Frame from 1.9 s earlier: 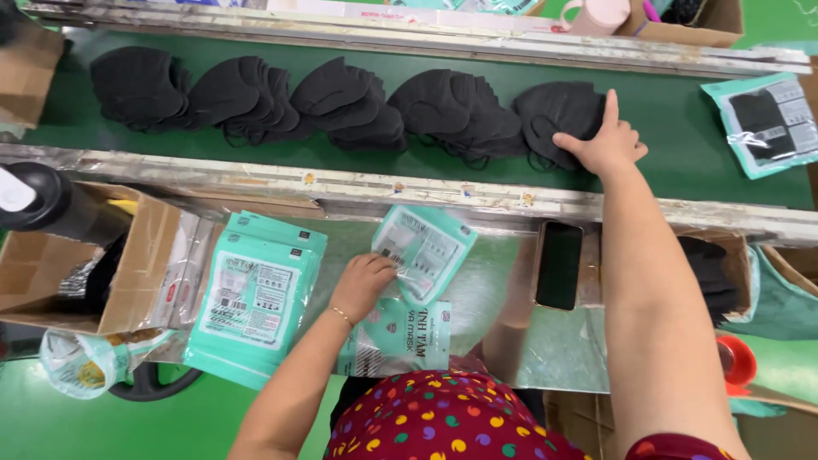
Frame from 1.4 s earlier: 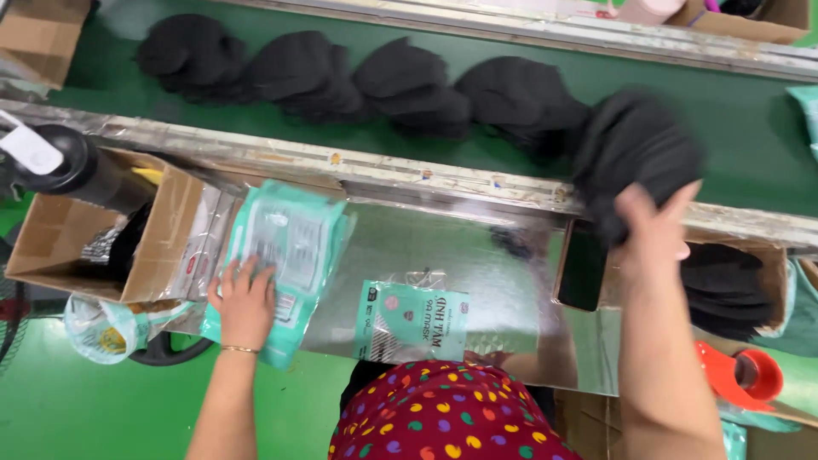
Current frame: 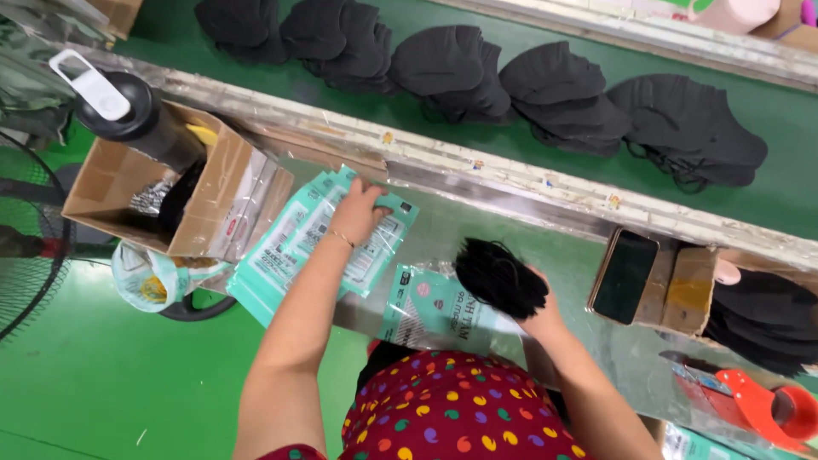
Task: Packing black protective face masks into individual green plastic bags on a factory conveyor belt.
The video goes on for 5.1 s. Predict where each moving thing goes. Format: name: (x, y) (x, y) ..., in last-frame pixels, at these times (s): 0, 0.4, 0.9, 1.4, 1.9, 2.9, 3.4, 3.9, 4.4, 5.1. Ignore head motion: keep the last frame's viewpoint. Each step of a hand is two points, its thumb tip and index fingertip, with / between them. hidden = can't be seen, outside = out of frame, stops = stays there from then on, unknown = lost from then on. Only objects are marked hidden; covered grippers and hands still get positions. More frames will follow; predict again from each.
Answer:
green plastic mask bag: (358, 240) (361, 232) (360, 235) (457, 233) (456, 281) (482, 307) (541, 243) outside outside hidden
stack of black masks: (501, 277) (513, 276) (515, 294) (539, 257) (504, 270) (483, 306) (528, 239) outside outside hidden
stack of black masks: (685, 129) (685, 129) (685, 129) (685, 129) (685, 129) (685, 129) (685, 129) (662, 121) (513, 248) (515, 259)
left hand: (387, 211)/(384, 195) (386, 213)/(381, 196) (384, 211)/(378, 204) (456, 277)/(470, 272) (469, 237)/(464, 239) (500, 279)/(495, 273) (481, 253)/(479, 221) (461, 268)/(465, 247) (484, 254)/(502, 248) (304, 233)/(285, 212)
right hand: (508, 291)/(507, 273) (502, 286)/(511, 273) (515, 294)/(524, 274) (513, 272)/(521, 275) (499, 289)/(494, 273) (497, 283)/(494, 276) (606, 259)/(598, 256) (663, 148)/(753, 101) (542, 276)/(572, 223) (502, 281)/(506, 282)

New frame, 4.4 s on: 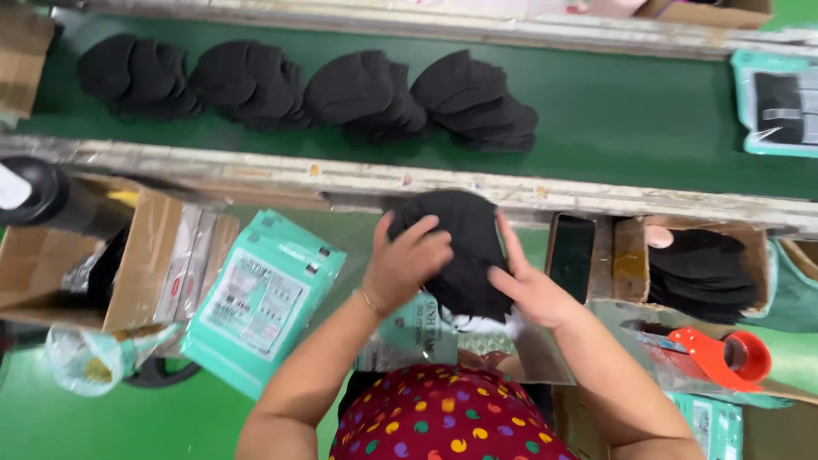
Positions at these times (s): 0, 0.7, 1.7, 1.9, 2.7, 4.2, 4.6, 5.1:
green plastic mask bag: (262, 302) (262, 302) (315, 268) (367, 254) (395, 295) (450, 284) (804, 124) hidden
stack of black masks: (456, 250) (470, 257) (460, 285) (466, 255) (459, 272) (437, 281) (796, 120) hidden
stack of black masks: (473, 101) (473, 101) (473, 101) (473, 101) (473, 101) (473, 101) (573, 97) (469, 158)
left hand: (433, 260)/(447, 252) (253, 277)/(228, 260) (337, 245)/(335, 241) (394, 288)/(396, 280) (410, 263)/(403, 242) (417, 257)/(422, 248) (413, 268)/(412, 249) (444, 265)/(455, 241)
right hand: (490, 271)/(509, 214) (463, 280)/(468, 280) (454, 291)/(452, 266) (451, 275)/(450, 261) (436, 301)/(434, 276) (479, 274)/(480, 271) (569, 155)/(576, 103) (514, 215)/(500, 184)

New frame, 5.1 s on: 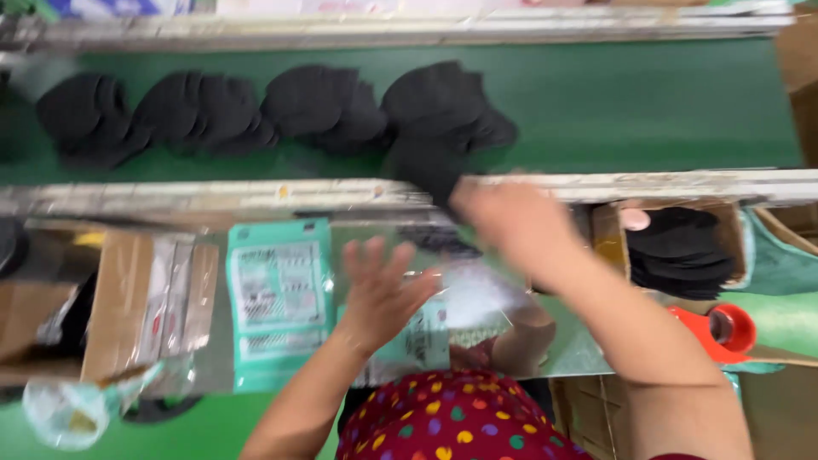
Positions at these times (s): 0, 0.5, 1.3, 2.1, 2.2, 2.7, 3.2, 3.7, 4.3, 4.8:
green plastic mask bag: (280, 287) (280, 287) (293, 297) (398, 335) (414, 348) (420, 336) (626, 140) (677, 107) stops
green plastic mask bag: hidden hidden hidden (369, 255) (369, 255) (369, 255) (375, 255) (367, 279) (247, 286) (247, 286)
stack of black masks: (435, 172) (414, 297) (441, 285) (419, 311) (420, 346) (414, 337) (657, 139) (701, 104) stops
stack of black masks: (447, 109) (447, 109) (447, 109) (447, 109) (447, 109) (447, 109) (447, 109) (539, 122) (426, 261) (416, 295)
left hand: (422, 279)/(429, 255) (395, 298)/(393, 257) (340, 270)/(330, 265) (409, 281)/(408, 283) (429, 298)/(434, 298) (432, 297)/(424, 297) (357, 251)/(348, 231) (333, 283)/(334, 269) (358, 333)/(312, 317) (401, 308)/(387, 250)
right hand: (484, 223)/(467, 194) (419, 329)/(425, 260) (444, 312)/(438, 285) (428, 327)/(417, 313) (417, 348)/(409, 336) (436, 299)/(435, 294) (644, 178)/(630, 161) (539, 144)/(592, 88) (452, 280)/(478, 229) (420, 324)/(448, 248)

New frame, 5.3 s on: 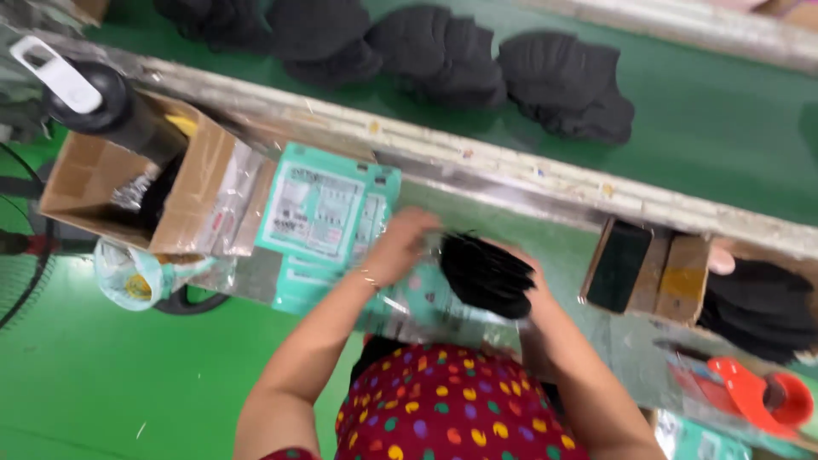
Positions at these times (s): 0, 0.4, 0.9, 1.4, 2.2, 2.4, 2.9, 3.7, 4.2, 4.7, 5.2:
green plastic mask bag: (314, 204) (317, 212) (405, 218) (406, 233) (443, 277) (454, 283) (479, 262) (773, 164) outside hidden hidden
stack of black masks: (486, 275) (496, 256) (513, 225) (501, 252) (493, 258) (489, 272) (484, 271) outside hidden hidden hidden
stack of black masks: (565, 84) (565, 84) (565, 84) (565, 84) (565, 84) (565, 84) (565, 84) (565, 84) (692, 102) (509, 238) (493, 250)
left hand: (418, 245)/(435, 224) (326, 175)/(325, 171) (431, 253)/(440, 248) (436, 267)/(457, 266) (458, 231)/(455, 232) (473, 237)/(469, 238) (482, 231)/(477, 229) (467, 225)/(468, 199) (459, 252)/(463, 235) (454, 242)/(473, 222) (460, 261)/(476, 222)
right hand: (498, 261)/(486, 245) (523, 260)/(518, 243) (492, 245)/(496, 229) (472, 278)/(473, 270) (481, 289)/(476, 272) (481, 304)/(477, 287) (488, 302)/(485, 282) (775, 228)/(771, 207) (662, 136)/(742, 84) (562, 301)/(613, 217) (493, 263)/(512, 219)

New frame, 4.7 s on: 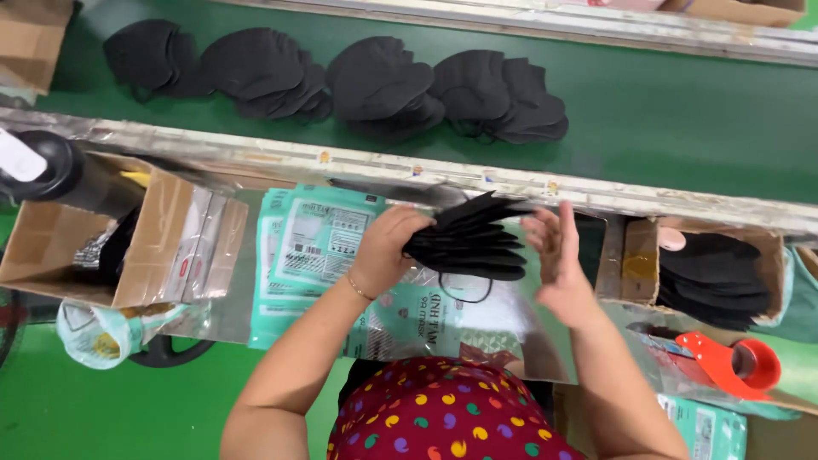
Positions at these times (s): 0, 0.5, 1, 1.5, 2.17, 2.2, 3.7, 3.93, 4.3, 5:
green plastic mask bag: (326, 239) (326, 239) (322, 239) (352, 240) (415, 283) (415, 286) (691, 159) outside outside hidden
stack of black masks: (468, 239) (456, 251) (474, 247) (476, 256) (471, 262) (464, 265) (726, 159) outside outside hidden
stack of black masks: (498, 96) (498, 96) (498, 96) (498, 96) (498, 96) (498, 96) (498, 96) (495, 79) (518, 270) (489, 273)
left hand: (420, 248)/(435, 227) (429, 266)/(439, 226) (348, 199)/(345, 188) (397, 234)/(399, 227) (433, 256)/(430, 238) (431, 251)/(425, 235) (524, 128)/(509, 86) (513, 117)/(517, 84) (487, 287)/(489, 213) (331, 219)/(335, 210)
right hand: (527, 292)/(564, 204) (465, 263)/(475, 218) (465, 266)/(462, 246) (464, 280)/(465, 254) (453, 282)/(450, 260) (452, 286)/(448, 263) (652, 242)/(636, 230) (577, 265)/(571, 252) (509, 287)/(518, 252) (486, 291)/(481, 276)

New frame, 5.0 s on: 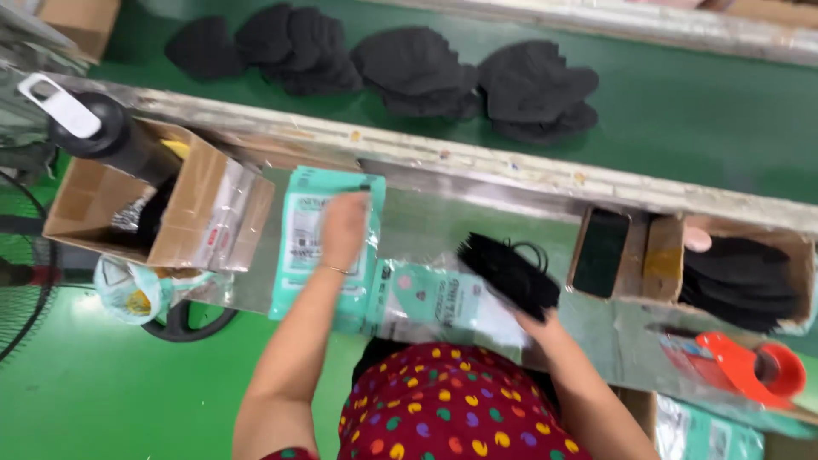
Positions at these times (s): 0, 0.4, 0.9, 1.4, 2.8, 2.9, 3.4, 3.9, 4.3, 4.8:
green plastic mask bag: (332, 233) (338, 235) (339, 235) (338, 231) (466, 284) (478, 290) (485, 297) (511, 273) (531, 280) outside
green plastic mask bag: hidden hidden hidden hidden (493, 228) (493, 228) (493, 228) (493, 228) (493, 228) (485, 248)
stack of black masks: (509, 275) (505, 274) (500, 278) (506, 273) (458, 288) (465, 298) (475, 302) (498, 276) (519, 281) outside
left hand: (361, 205)/(365, 198) (345, 198)/(334, 184) (345, 204)/(338, 196) (349, 197)/(341, 187) (471, 245)/(461, 245) (481, 274)/(471, 268) (484, 269)/(479, 263) (485, 248)/(482, 244) (499, 251)/(501, 243) (489, 239)/(488, 206)
right hand: (505, 293)/(500, 277) (507, 294)/(506, 273) (505, 292)/(511, 273) (510, 286)/(519, 266) (484, 298)/(488, 290) (493, 281)/(498, 251) (490, 276)/(494, 274) (518, 287)/(520, 282) (526, 275)/(528, 274) (667, 334)/(555, 316)

